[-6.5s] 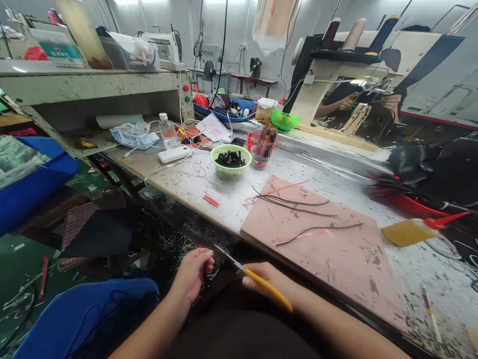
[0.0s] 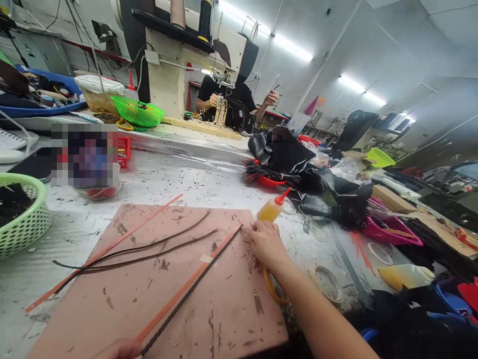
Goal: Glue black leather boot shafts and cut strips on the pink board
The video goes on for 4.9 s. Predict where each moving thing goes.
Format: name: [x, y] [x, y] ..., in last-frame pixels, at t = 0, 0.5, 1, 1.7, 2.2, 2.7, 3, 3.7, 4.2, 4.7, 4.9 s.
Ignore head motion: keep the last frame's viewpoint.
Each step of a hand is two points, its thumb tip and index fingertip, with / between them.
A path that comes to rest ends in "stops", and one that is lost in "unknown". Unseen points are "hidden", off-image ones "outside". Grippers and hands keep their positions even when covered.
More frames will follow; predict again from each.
roll of masking tape: [327, 283] [327, 283] [327, 283] [327, 283] [327, 283] [330, 273] [303, 352] outside outside outside outside
black braided strip: [196, 284] [197, 282] [192, 292] [205, 286] [207, 275] [210, 261] [222, 287] [243, 308] [242, 311] [238, 314] [238, 317]
right hand: [253, 236]/[242, 230] [251, 230]/[244, 225] [252, 235]/[249, 238] [252, 239]/[255, 248] [257, 246]/[251, 231] [317, 271]/[320, 274] [273, 339]/[277, 338] outside outside outside outside

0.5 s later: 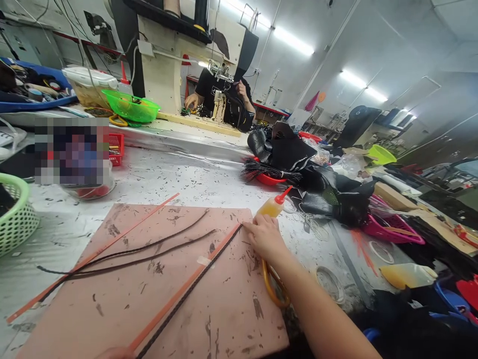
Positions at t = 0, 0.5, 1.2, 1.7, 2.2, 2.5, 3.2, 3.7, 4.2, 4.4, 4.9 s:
roll of masking tape: [329, 284] [329, 284] [329, 284] [329, 284] [332, 276] outside outside outside outside outside outside
black braided strip: [194, 284] [188, 296] [202, 290] [204, 279] [207, 265] [219, 295] [241, 319] [240, 322] [236, 325] [236, 329] [233, 326]
right hand: [251, 230]/[243, 225] [251, 235]/[248, 239] [252, 239]/[255, 248] [257, 247]/[250, 231] [318, 272]/[321, 276] [274, 350]/[277, 349] outside outside outside outside outside

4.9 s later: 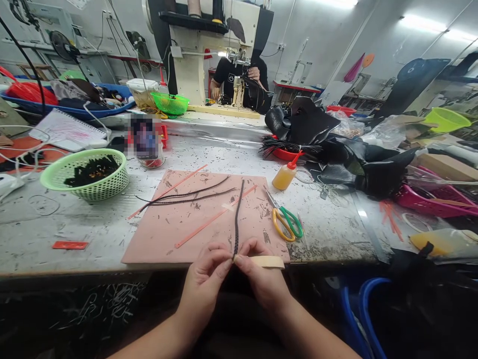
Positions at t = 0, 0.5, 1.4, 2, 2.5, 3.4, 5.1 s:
scissors with yellow and green handles: [284, 218] [284, 218] [284, 218] [284, 218] [284, 218] [258, 271] [194, 226]
roll of masking tape: [267, 262] [270, 264] [272, 265] [270, 263] [329, 215] [327, 227] [327, 227]
black braided strip: [237, 216] [238, 218] [268, 235] [282, 256] [247, 218] [201, 204] [179, 192]
left hand: [231, 260]/[235, 263] [235, 260]/[232, 266] [241, 272]/[238, 280] [241, 270]/[233, 280] [227, 250]/[219, 260] [204, 239]/[199, 247] [191, 244]/[187, 242]
right hand: [236, 257]/[244, 258] [237, 258]/[239, 265] [239, 267]/[234, 272] [238, 265]/[238, 270] [306, 218]/[297, 215] [252, 284]/[239, 260] [198, 241]/[183, 220]

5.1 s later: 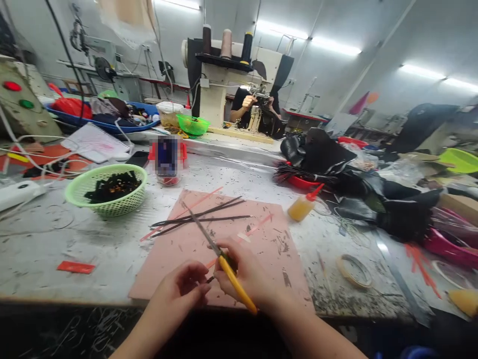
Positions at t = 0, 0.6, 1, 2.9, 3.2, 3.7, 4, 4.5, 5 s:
scissors with yellow and green handles: [226, 265] [281, 206] [279, 211] [290, 219] stops
roll of masking tape: [354, 271] [354, 271] [354, 271] [333, 260] [299, 281] [299, 300] [293, 303] [299, 314] [292, 301]
black braided strip: [210, 279] [223, 256] [225, 255] [243, 235] [278, 251] [267, 253] [267, 250] [265, 255] [264, 251]
right hand: [221, 279]/[208, 251] [277, 211]/[275, 198] [276, 212]/[276, 203] [330, 248]/[339, 253] [288, 283]/[292, 283] [271, 296]/[274, 302] [265, 298]/[269, 307] [261, 297]/[261, 296] [257, 299]/[261, 297]

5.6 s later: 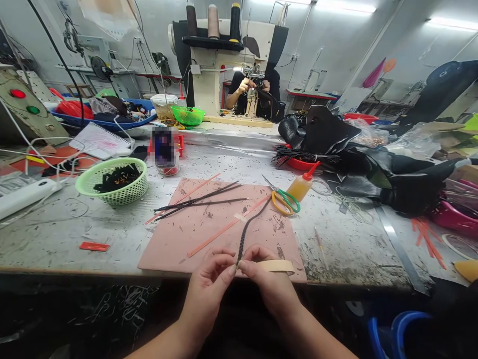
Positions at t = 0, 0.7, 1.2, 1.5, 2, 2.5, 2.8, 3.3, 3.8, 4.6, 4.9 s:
scissors with yellow and green handles: [282, 198] [282, 198] [282, 198] [282, 198] [282, 198] [282, 198] [276, 195] [229, 253] [184, 256] [193, 232] [229, 217]
roll of masking tape: [275, 266] [272, 265] [274, 264] [271, 264] [281, 247] [320, 231] [336, 224] stops
black braided strip: [246, 225] [267, 235] [245, 225] [274, 245] [252, 231] [231, 214] [220, 205] [194, 206] [181, 207] hidden hidden
black braided strip: hidden hidden hidden hidden hidden hidden hidden hidden hidden [178, 249] [208, 238]
left hand: [237, 264]/[237, 267] [240, 269]/[233, 273] [244, 274]/[244, 282] [243, 271]/[238, 277] [234, 266]/[230, 279] [225, 252]/[223, 265] [203, 239]/[202, 248] [174, 234]/[176, 241] [152, 233]/[156, 238] [180, 247]/[180, 243] [200, 257]/[200, 252]
right hand: [239, 261]/[247, 264] [239, 269]/[241, 268] [241, 270]/[240, 278] [236, 264]/[236, 271] [255, 246]/[247, 251] [326, 216]/[333, 226] [281, 204]/[282, 196] [226, 260]/[220, 244] [180, 267]/[182, 260] [189, 249]/[184, 225] [228, 223]/[223, 205]

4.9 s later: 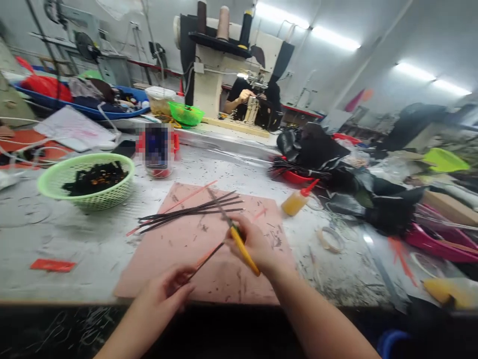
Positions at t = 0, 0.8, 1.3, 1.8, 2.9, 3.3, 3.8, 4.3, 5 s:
scissors with yellow and green handles: [238, 237] [278, 202] [273, 207] [275, 206] [283, 212] stops
roll of masking tape: [329, 239] [329, 239] [329, 239] [329, 239] [325, 229] [273, 289] [279, 301] [272, 293] [273, 293]
black braided strip: [208, 258] [220, 250] [231, 247] [227, 245] [236, 231] [249, 242] [244, 244] stops
right hand: [231, 241]/[225, 219] [270, 207]/[270, 194] [270, 211]/[271, 199] [272, 207]/[277, 201] [313, 225]/[317, 232] [244, 291]/[252, 302] [239, 288]/[238, 286] [235, 295]/[240, 289] [234, 292]/[241, 290]

